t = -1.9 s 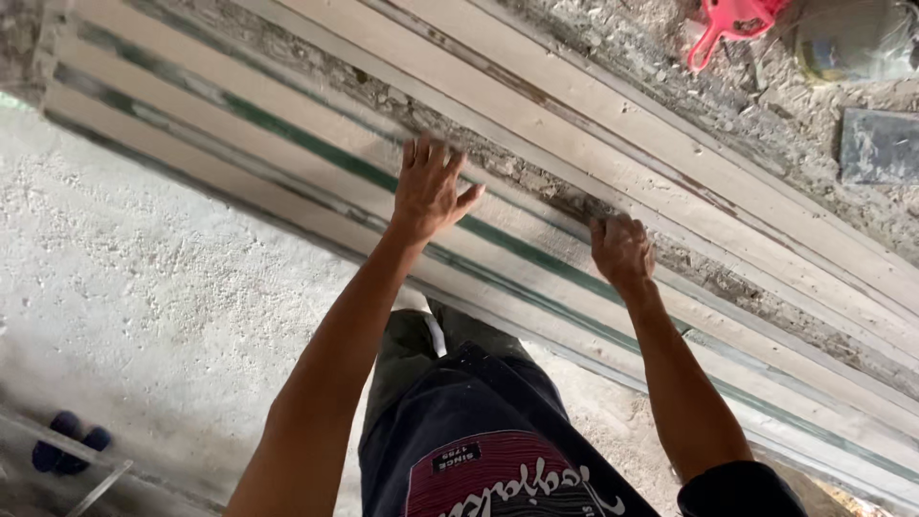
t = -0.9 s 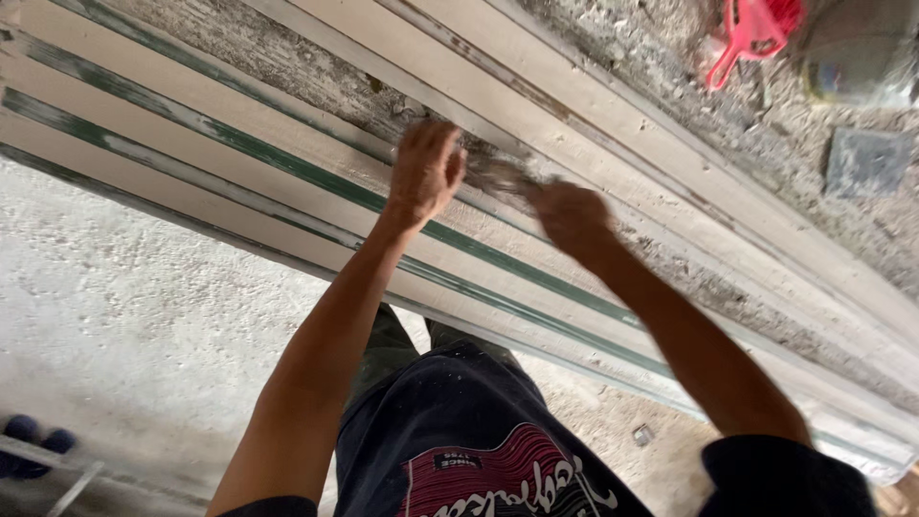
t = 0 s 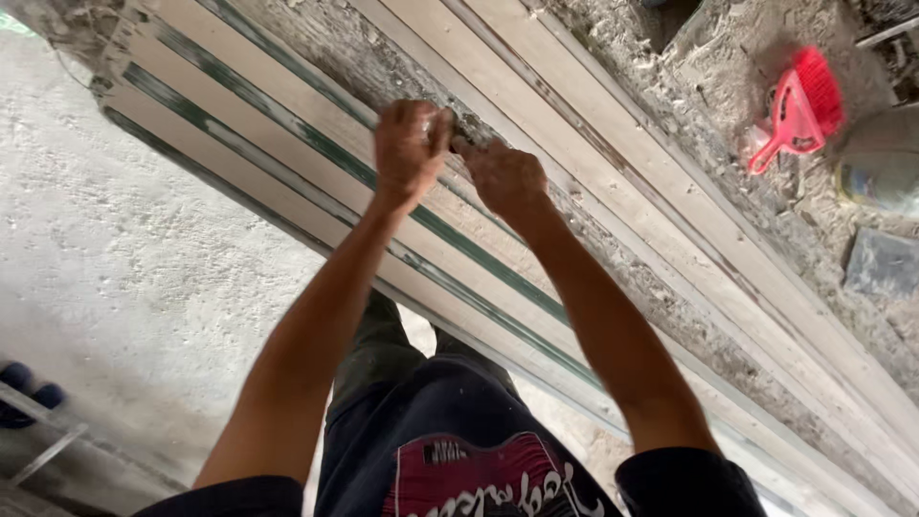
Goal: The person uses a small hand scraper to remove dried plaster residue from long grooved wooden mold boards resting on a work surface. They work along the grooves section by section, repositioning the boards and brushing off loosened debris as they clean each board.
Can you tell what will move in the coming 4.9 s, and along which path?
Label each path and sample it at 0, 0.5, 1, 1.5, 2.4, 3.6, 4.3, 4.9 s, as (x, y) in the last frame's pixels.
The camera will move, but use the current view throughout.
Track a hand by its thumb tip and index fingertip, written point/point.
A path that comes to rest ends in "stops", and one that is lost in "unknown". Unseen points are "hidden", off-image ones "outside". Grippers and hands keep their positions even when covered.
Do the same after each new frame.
small hand scraper with red-tipped handle: (462, 145) (545, 204) outside outside outside outside outside outside
left hand: (453, 108)/(436, 107) (442, 153)/(435, 105) (246, 50)/outside (277, 82)/(237, 20) (278, 83)/(236, 21) (255, 146)/(199, 129) (246, 146)/(175, 133) outside
right hand: (475, 158)/(459, 135) (555, 234)/(548, 208) (289, 10)/outside outside outside outside outside outside

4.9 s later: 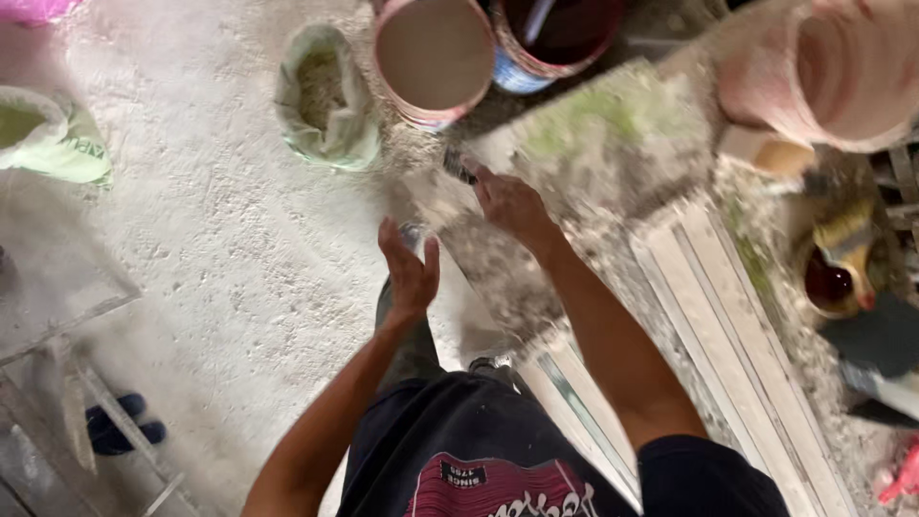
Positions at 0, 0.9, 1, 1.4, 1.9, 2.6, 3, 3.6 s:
small hand scraper with red-tipped handle: (464, 168) (442, 169) (429, 156) (480, 184) (452, 246) (656, 412) (677, 440) (643, 368)
left hand: (436, 233)/(387, 211) (407, 172)/(425, 185) (391, 160)/(418, 174) (398, 151)/(415, 165) (396, 195)/(386, 197) (481, 326)/(462, 326) (479, 314)/(459, 310) (507, 320)/(478, 322)
right hand: (470, 181)/(464, 156) (440, 181)/(455, 184) (433, 159)/(443, 173) (492, 209)/(496, 215) (454, 264)/(463, 276) (661, 424)/(659, 415) (682, 460)/(673, 449) (639, 367)/(631, 345)

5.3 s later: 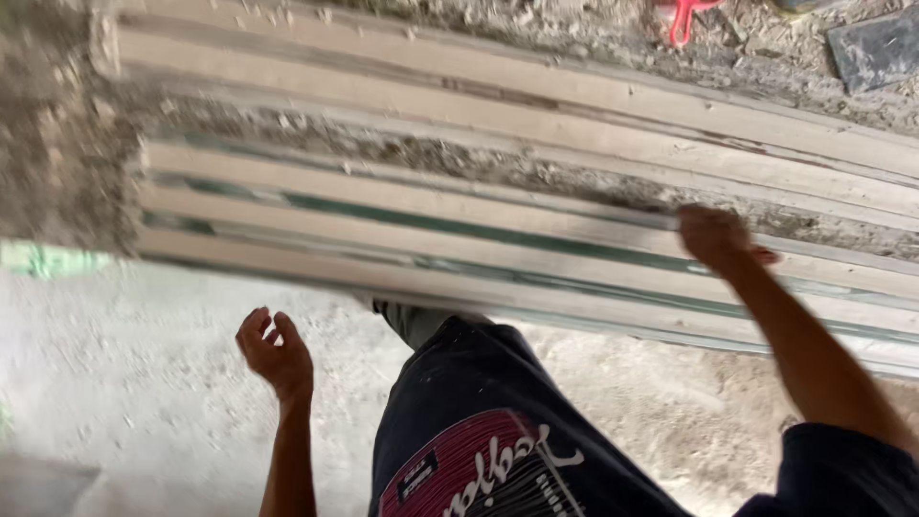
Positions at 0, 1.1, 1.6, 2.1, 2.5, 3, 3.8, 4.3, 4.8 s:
small hand scraper with red-tipped handle: (684, 220) (910, 267) (852, 413) (808, 430) (864, 369) outside outside (909, 366) outside
left hand: (281, 318)/(267, 312) (719, 285)/(725, 269) (760, 267)/(758, 234) (786, 261)/(760, 219) (772, 269)/(754, 217) (863, 337)/(840, 278) (848, 341)/(833, 275) stops
right hand: (700, 215)/(710, 215) outside (850, 423)/(842, 398) (840, 409)/(841, 405) (884, 372)/(860, 364) outside outside (917, 379)/(894, 381) outside

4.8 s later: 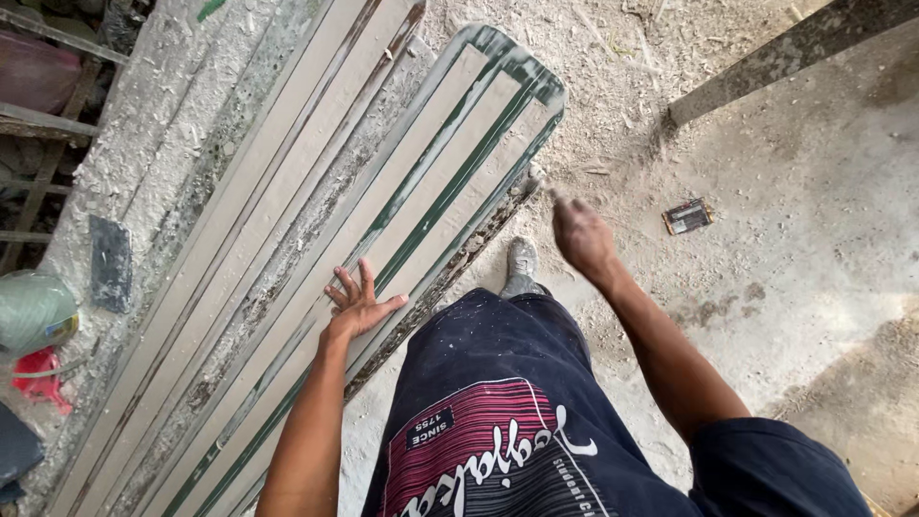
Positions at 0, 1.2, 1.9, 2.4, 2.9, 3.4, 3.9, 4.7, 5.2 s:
small hand scraper with red-tipped handle: (557, 204) (594, 173) (595, 140) (555, 181) (531, 259) (541, 194) (432, 323) (542, 198) (495, 266)
left hand: (408, 299)/(359, 259) (410, 301)/(361, 260) (413, 299)/(364, 259) (415, 300)/(367, 259) (418, 296)/(372, 257) (397, 306)/(375, 287) (396, 381)/(383, 373) (365, 454)/(359, 446) (388, 459)/(383, 451)
right hand: (561, 207)/(557, 194) (599, 180)/(589, 190) (587, 162)/(575, 163) (576, 189)/(566, 178) (561, 225)/(553, 238) (539, 213)/(522, 204) (470, 322)/(455, 308) (530, 216)/(528, 206) (500, 282)/(510, 284)

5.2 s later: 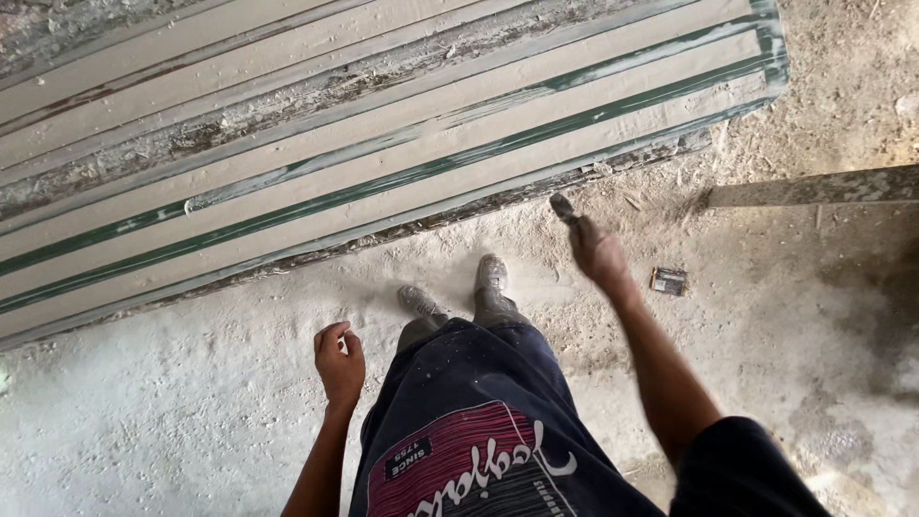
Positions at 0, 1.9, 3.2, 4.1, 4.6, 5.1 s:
small hand scraper with red-tipped handle: (566, 211) (728, 177) (627, 241) (557, 185) (397, 236) (270, 266)
left hand: (350, 334)/(348, 323) (369, 328)/(367, 318) (373, 324)/(370, 313) (396, 339)/(390, 329) (364, 369)/(355, 360) (273, 396)/(265, 388)
right hand: (564, 227)/(564, 236) (705, 192)/(712, 181) (639, 250)/(643, 226) (570, 200)/(561, 191) (402, 247)/(399, 230) (260, 276)/(265, 263)

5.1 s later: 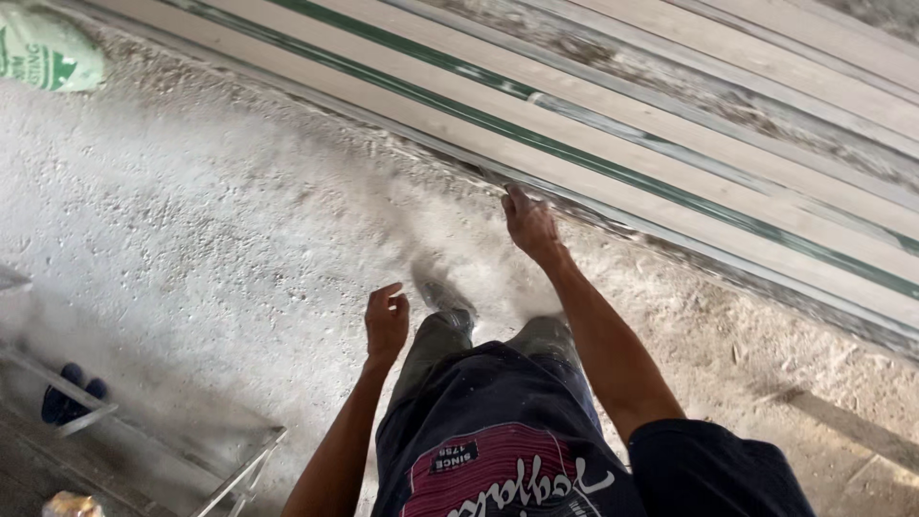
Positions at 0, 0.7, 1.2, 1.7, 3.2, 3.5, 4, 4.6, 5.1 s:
small hand scraper with red-tipped handle: (510, 190) (435, 166) (415, 177) (264, 93) (102, 32) outside outside outside outside
left hand: (404, 293)/(401, 281) (309, 124)/(309, 121) (306, 99)/(310, 109) (269, 112)/(275, 126) (36, 69)/(52, 79) outside/(2, 56) outside outside outside
right hand: (498, 192)/(503, 183) (434, 177)/(441, 170) (421, 195)/(427, 185) (271, 104)/(278, 101) (90, 22)/(114, 31) outside outside outside outside

